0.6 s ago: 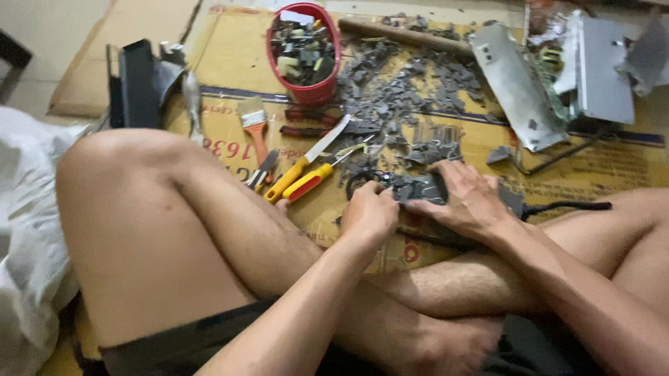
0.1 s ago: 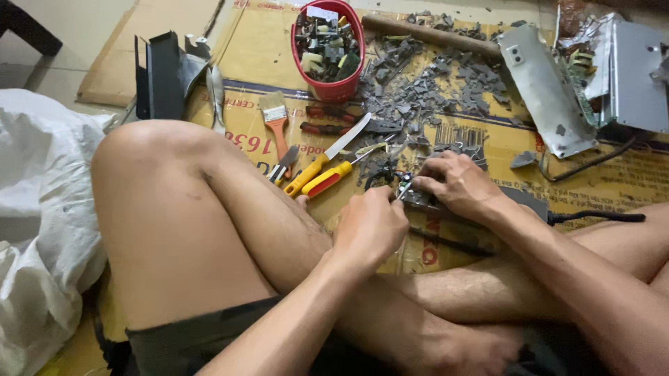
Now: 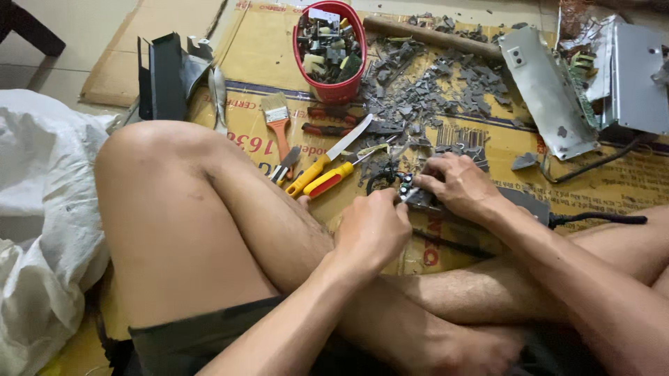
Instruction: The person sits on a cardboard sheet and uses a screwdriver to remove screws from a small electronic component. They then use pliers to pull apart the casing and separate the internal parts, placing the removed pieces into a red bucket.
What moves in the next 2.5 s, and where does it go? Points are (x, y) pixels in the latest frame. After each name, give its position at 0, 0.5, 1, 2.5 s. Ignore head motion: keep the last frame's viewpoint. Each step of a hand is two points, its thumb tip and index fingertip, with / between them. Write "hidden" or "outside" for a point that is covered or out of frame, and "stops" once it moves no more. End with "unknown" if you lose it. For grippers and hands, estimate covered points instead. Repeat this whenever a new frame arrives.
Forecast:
left hand: (398, 207)/(400, 208) (399, 214)/(408, 221) (415, 201)/(405, 208) (425, 246)/(420, 210)
right hand: (417, 179)/(423, 183) (424, 160)/(434, 163) (440, 196)/(454, 176) (424, 186)/(428, 180)

